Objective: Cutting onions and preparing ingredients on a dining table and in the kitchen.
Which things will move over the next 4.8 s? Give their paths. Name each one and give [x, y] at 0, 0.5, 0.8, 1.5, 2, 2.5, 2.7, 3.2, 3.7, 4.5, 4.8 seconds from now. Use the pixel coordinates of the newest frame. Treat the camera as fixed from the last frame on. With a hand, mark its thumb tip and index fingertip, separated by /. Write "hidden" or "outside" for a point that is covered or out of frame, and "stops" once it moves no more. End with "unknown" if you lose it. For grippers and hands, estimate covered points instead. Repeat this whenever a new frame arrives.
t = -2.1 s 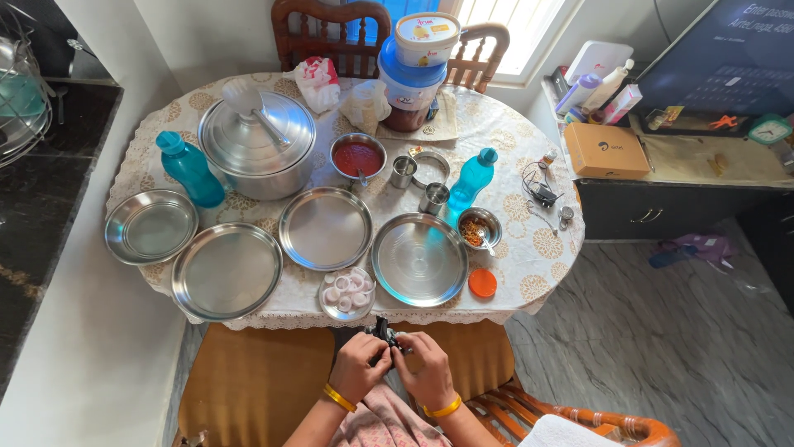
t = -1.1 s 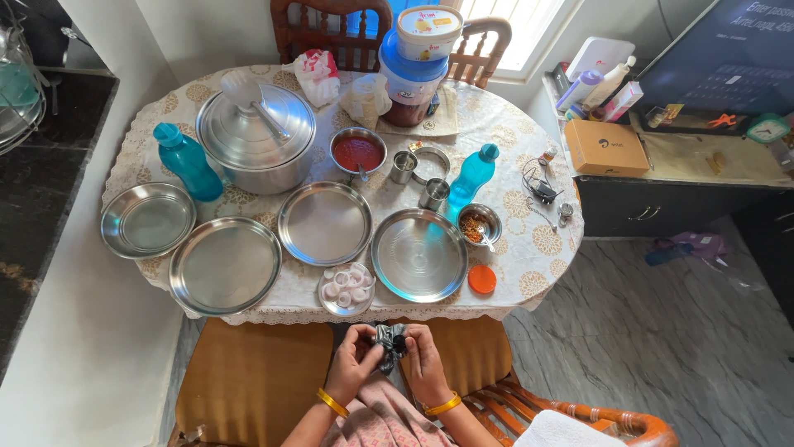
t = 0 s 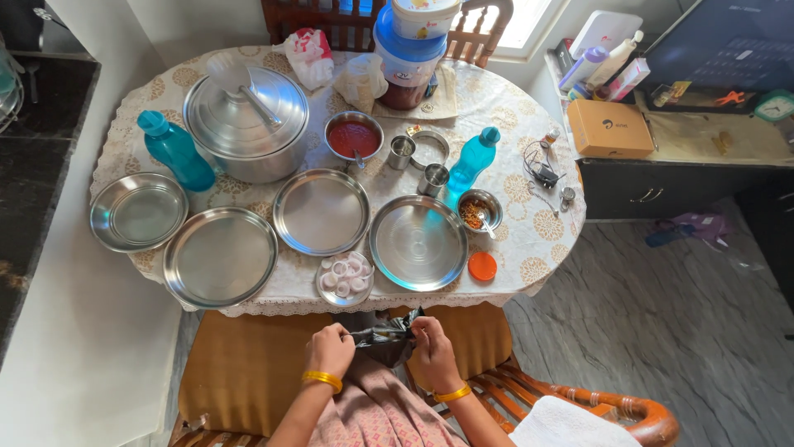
black plastic bag of lemons: [387, 338] [383, 337] [383, 356] [364, 353] [326, 358] [352, 355] [340, 356] [290, 373] [213, 428] [217, 434] [217, 434]
small yellow lemon: hidden hidden hidden hidden hidden hidden [345, 373] [367, 359] [369, 358] [406, 332] [432, 331]
left hand: [342, 335]/[345, 328] [358, 343]/[367, 332] [350, 347]/[365, 340] [328, 369]/[347, 355] [332, 375]/[348, 365] [306, 360]/[338, 341] [294, 360]/[329, 340] [260, 377]/[267, 376] [224, 420]/[220, 433] outside outside
right hand: [418, 328]/[417, 326] [405, 364]/[401, 354] [395, 376]/[402, 350] [362, 385]/[355, 379] [331, 372]/[329, 376] [344, 377]/[351, 370] [340, 388]/[339, 375] [373, 358]/[355, 355] [373, 349]/[361, 353] [405, 324]/[398, 324] [430, 323]/[424, 324]

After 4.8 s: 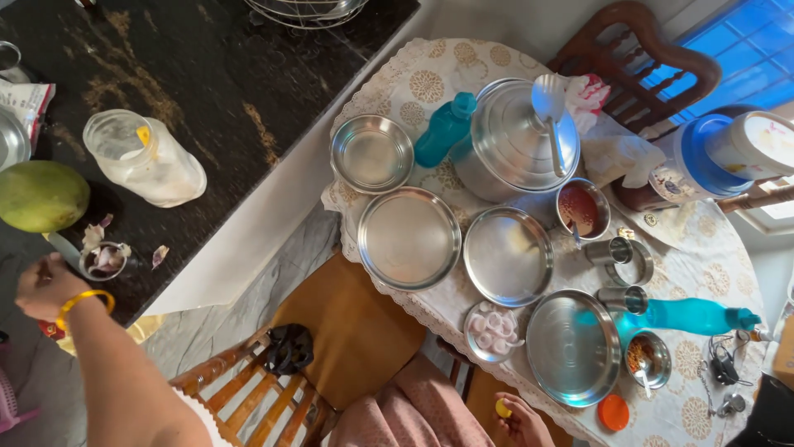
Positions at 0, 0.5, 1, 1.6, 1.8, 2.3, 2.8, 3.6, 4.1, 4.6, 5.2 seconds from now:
small yellow lemon: [504, 407] [497, 403] [478, 390] [501, 397] [511, 403] [498, 403] [451, 372] [427, 341] [402, 334] [362, 315] [450, 352]
kitchen knife: [65, 248] hidden hidden [533, 393] [532, 405] [525, 406] [515, 407] [513, 402] [475, 375] [441, 350] [482, 389]
small steel plate of onion rings: [494, 330] [494, 330] [494, 330] [494, 330] [494, 330] [494, 330] [494, 330] [478, 344] [465, 348] [427, 322] [434, 324]
right hand: [508, 400]/[498, 393] [501, 395]/[492, 391] [485, 384]/[476, 380] [513, 393]/[501, 387] [528, 400]/[516, 404] [521, 405]/[506, 406] [510, 396]/[519, 388] [504, 397]/[509, 390] [464, 370]/[458, 373] [426, 366]/[429, 359] [475, 399]/[470, 406]

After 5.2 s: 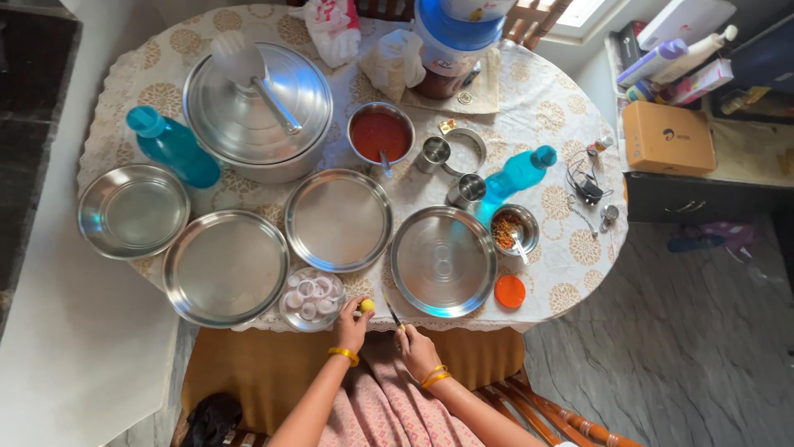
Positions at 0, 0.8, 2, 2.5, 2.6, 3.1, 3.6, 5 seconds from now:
kitchen knife: [397, 320] [388, 316] [384, 312] [378, 310] [376, 308] [375, 310] [402, 322] [370, 276]
right hand: [399, 331]/[401, 338] [388, 329]/[393, 338] [384, 324]/[389, 333] [381, 324]/[387, 333] [380, 321]/[386, 330] [378, 320]/[386, 327] [399, 326]/[405, 331] [384, 304]/[379, 287]

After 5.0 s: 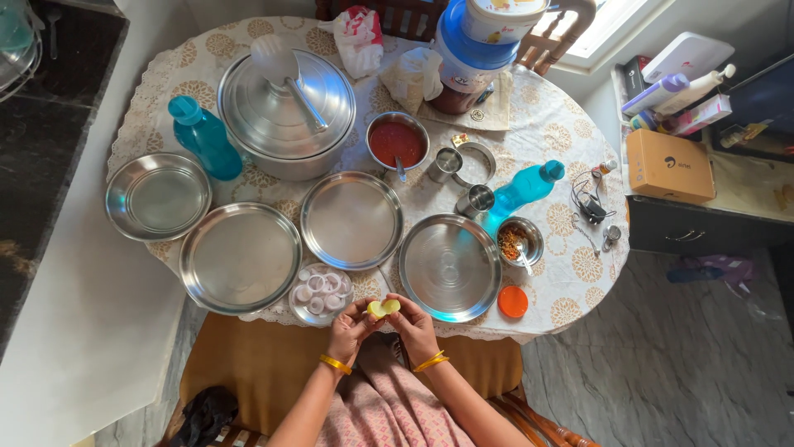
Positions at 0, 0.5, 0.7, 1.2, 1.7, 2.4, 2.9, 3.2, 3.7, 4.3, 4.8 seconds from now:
small yellow lemon: [383, 308] [380, 309] [380, 301] [382, 284] [378, 281] [384, 259] [425, 268] [419, 276] [375, 253] [351, 251] [358, 253]
cut lemon half: hidden hidden hidden hidden [350, 295] [7, 377] outside outside stops
left hand: [373, 316]/[374, 302] [362, 314]/[372, 299] [363, 311]/[371, 293] [371, 300]/[366, 278] [350, 300]/[352, 280] [53, 358]/[35, 361] [11, 414]/outside [51, 400]/outside [347, 357]/[344, 344] [340, 379]/[330, 360] [327, 378]/[316, 369]
right hand: [393, 313]/[389, 296] [396, 309]/[386, 294] [396, 301]/[388, 287] [402, 280]/[392, 267] [388, 280]/[376, 267] [394, 257]/[378, 252] [434, 267]/[421, 259] [428, 274]/[417, 267] [378, 262]/[370, 248] [364, 257]/[348, 245] [368, 257]/[353, 250]

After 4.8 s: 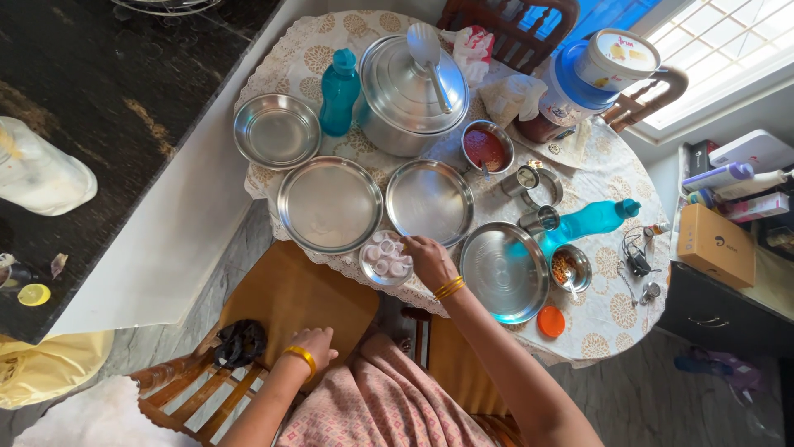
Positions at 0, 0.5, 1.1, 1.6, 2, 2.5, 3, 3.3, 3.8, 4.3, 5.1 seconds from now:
small yellow lemon: [403, 241] [401, 226] [401, 240] [393, 243] [408, 238] [397, 237] [391, 250] [410, 242] [397, 236] [408, 237] [391, 255]
right hand: [411, 248]/[400, 237] [405, 228]/[398, 217] [405, 249]/[397, 236] [405, 249]/[389, 236] [409, 243]/[404, 235] [400, 240]/[391, 234] [397, 252]/[388, 244] [410, 244]/[405, 238] [398, 239]/[394, 233] [407, 239]/[405, 233] [398, 258]/[388, 250]

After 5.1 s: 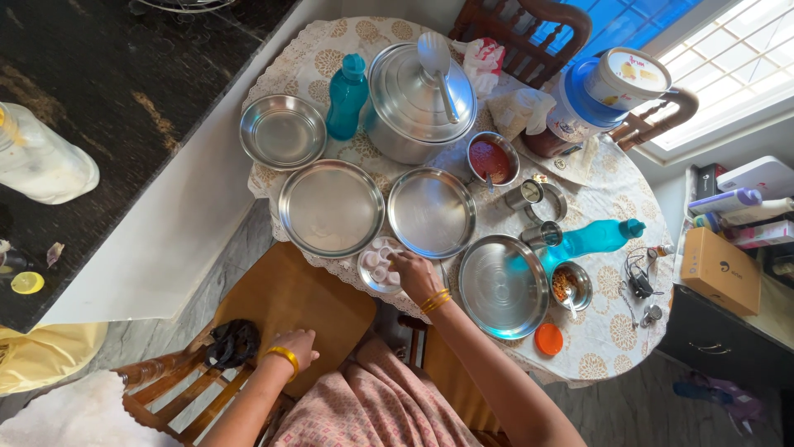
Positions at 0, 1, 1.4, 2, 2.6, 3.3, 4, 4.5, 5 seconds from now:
small yellow lemon: [391, 258] [407, 236] [420, 237] [412, 259] [416, 261] [410, 241] [384, 244] [382, 253] [395, 263]
right hand: [398, 262]/[388, 253] [407, 239]/[403, 230] [420, 240]/[416, 233] [416, 264]/[409, 254] [419, 265]/[412, 254] [410, 244]/[407, 236] [393, 248]/[381, 239] [393, 259]/[379, 250] [396, 268]/[392, 258]

